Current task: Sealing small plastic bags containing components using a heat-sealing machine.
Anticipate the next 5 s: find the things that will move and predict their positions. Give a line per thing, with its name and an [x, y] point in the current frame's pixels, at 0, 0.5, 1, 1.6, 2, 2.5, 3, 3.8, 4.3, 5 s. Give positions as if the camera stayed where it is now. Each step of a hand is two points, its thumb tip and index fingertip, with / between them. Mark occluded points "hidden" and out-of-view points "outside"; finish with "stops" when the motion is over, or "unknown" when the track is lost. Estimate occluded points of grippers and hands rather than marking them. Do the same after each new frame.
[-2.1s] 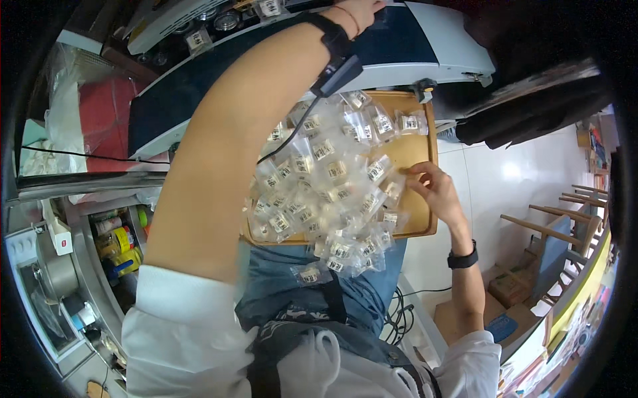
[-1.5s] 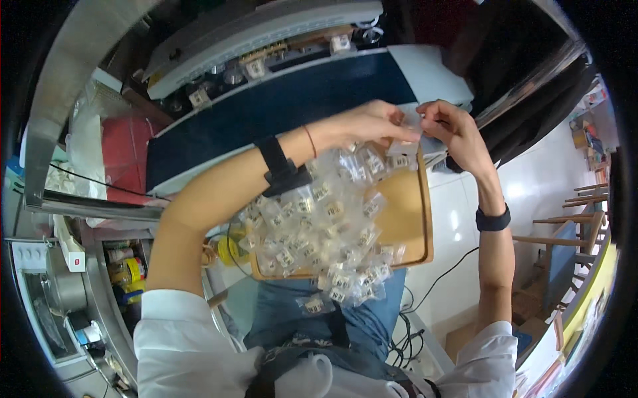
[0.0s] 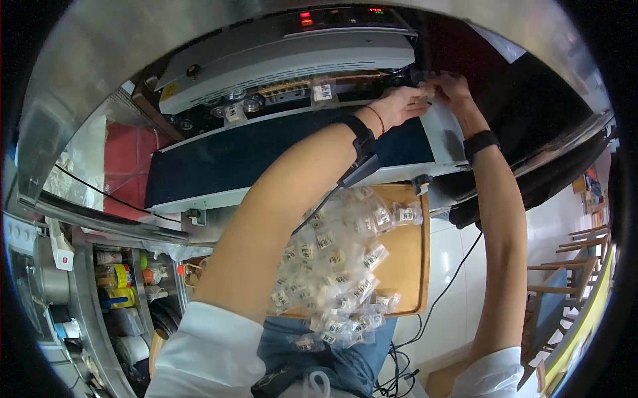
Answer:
small clear labeled bag: [427, 92] [390, 79] [384, 86] [301, 101] stops
small clear labeled bag: [375, 257] [373, 258] [371, 260] [425, 191] [427, 137] [426, 94] [379, 94] [222, 121] stops
small clear labeled bag: hidden hidden hidden hidden hidden hidden hidden [409, 264] [444, 177] [419, 91]
left hand: [422, 87]/[428, 93] [396, 78]/[399, 80] [383, 83]/[380, 82] [429, 181]/[429, 174] [432, 120]/[430, 123] [420, 79]/[423, 86] [384, 83]/[387, 80] [419, 214]/[415, 197] [441, 147]/[439, 146] [418, 85]/[422, 91]
right hand: [428, 76]/[429, 77] [437, 105]/[443, 90] [382, 255]/[387, 246] [431, 163]/[435, 161] [438, 114]/[436, 115] [429, 76]/[429, 79] [436, 118]/[434, 113] [419, 239]/[427, 239] [444, 136]/[447, 126] [423, 78]/[427, 75]

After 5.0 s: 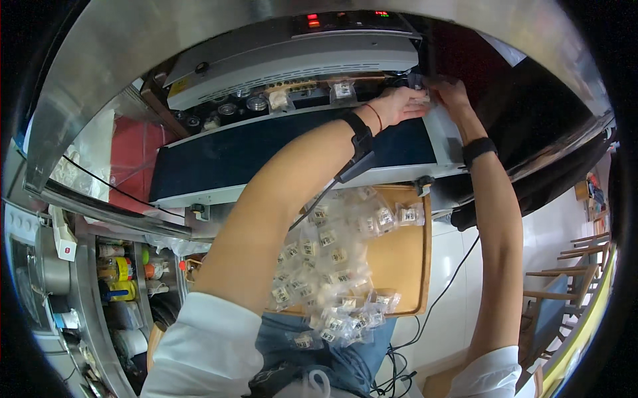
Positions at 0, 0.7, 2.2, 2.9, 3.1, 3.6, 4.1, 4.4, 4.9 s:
small clear labeled bag: [421, 92] [392, 106] [301, 106] stops
small clear labeled bag: hidden hidden [413, 290] [384, 279] [379, 236] [417, 114] [409, 84] [400, 89] [355, 96]
left hand: [422, 87]/[425, 94] [397, 90]/[387, 88] [276, 136]/[268, 134] [356, 188]/[359, 177] [402, 162]/[403, 161] [414, 91]/[416, 96] [414, 89]/[419, 90] [401, 81]/[401, 82] [394, 113]/[384, 103]
right hand: [427, 81]/[431, 78] [395, 242]/[398, 233] [430, 259]/[435, 262] [423, 218]/[428, 218] [413, 155]/[420, 143] [430, 95]/[426, 97] [420, 74]/[421, 78] [436, 168]/[438, 163] [398, 212]/[399, 205]

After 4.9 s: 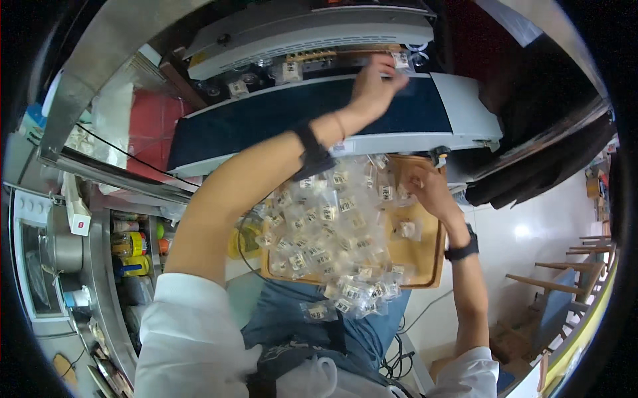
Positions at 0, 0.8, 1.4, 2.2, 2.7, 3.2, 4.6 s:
small clear labeled bag: [407, 189] [439, 115] [446, 93] [427, 60] [412, 58] [348, 61] [348, 61]
small clear labeled bag: [387, 192] [387, 192] [387, 192] [387, 192] [387, 192] [427, 151] [424, 60]
left hand: [410, 82]/[400, 73] [442, 105]/[441, 104] [444, 76]/[441, 77] [428, 59]/[432, 60] [414, 53]/[412, 54] [438, 143]/[428, 122] [423, 56]/[426, 59]
right hand: [415, 181]/[415, 174] [452, 103]/[447, 105] [454, 76]/[453, 77] [440, 53]/[439, 54] [414, 193]/[417, 184] [447, 144]/[450, 145] [432, 48]/[428, 49]

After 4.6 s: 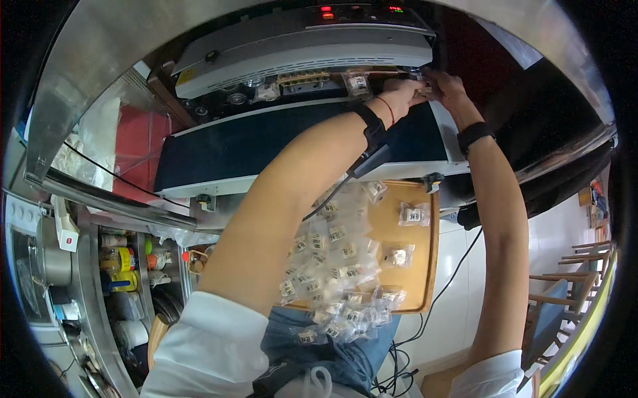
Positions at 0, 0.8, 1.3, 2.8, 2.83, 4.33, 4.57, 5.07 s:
small clear labeled bag: [423, 84] [407, 91] [283, 115] stops
small clear labeled bag: hidden [349, 259] [417, 176] [412, 80] [408, 78] [361, 106] stops
left hand: [423, 80]/[425, 83] [403, 83]/[397, 85] [426, 163]/[429, 156] [420, 84]/[422, 83] [417, 83]/[418, 83] [396, 197]/[395, 189] [395, 208]/[395, 192] [366, 261]/[377, 240]
right hand: [432, 71]/[427, 73] [360, 233]/[367, 225] [432, 149]/[437, 149] [451, 91]/[449, 91] [454, 105]/[453, 104] [393, 267]/[398, 262] [369, 273]/[380, 260] [389, 261]/[393, 257]

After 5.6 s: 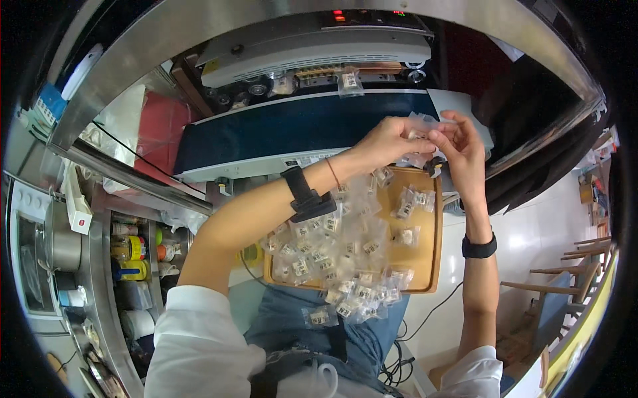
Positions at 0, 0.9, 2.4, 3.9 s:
small clear labeled bag: [419, 139] [443, 90] [304, 80] [304, 80]
small clear labeled bag: hidden hidden [426, 162] [435, 86]
left hand: [433, 147]/[437, 142] [434, 74]/[440, 82] [427, 154]/[426, 152] [426, 73]/[431, 75]
right hand: [436, 133]/[439, 125] [451, 77]/[445, 78] [435, 146]/[440, 144] [441, 73]/[438, 74]

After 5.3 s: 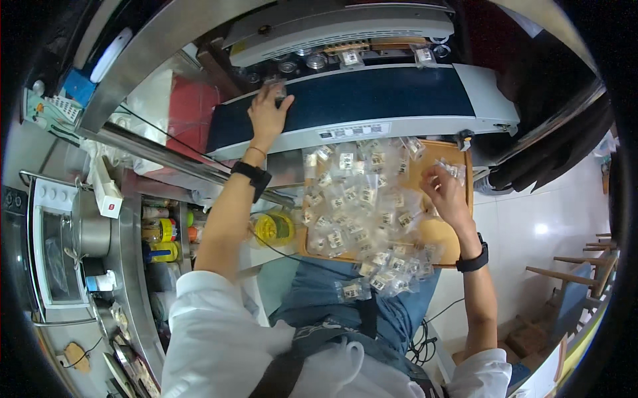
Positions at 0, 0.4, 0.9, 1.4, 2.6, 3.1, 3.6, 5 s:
small clear labeled bag: [276, 90] [349, 122] hidden hidden hidden hidden hidden hidden
small clear labeled bag: hidden hidden [469, 219] [447, 228] stops
small clear labeled bag: hidden hidden hidden hidden [457, 71] [449, 57] [435, 57] [435, 57]
small clear labeled bag: hidden hidden hidden hidden [417, 218] [417, 218] [416, 221] [461, 79]
left hand: [292, 99]/[282, 88] [350, 132]/[345, 126] [355, 193]/[358, 178] [341, 208]/[343, 199] [452, 55]/[453, 61] [448, 58]/[454, 59] [440, 63]/[444, 67] [457, 63]/[461, 68]
right hand: [427, 184]/[430, 175] [441, 183]/[445, 172] [459, 223]/[466, 211] [398, 211]/[402, 203] [461, 55]/[463, 60] [457, 50]/[457, 52] [431, 218]/[437, 209] [466, 65]/[471, 72]

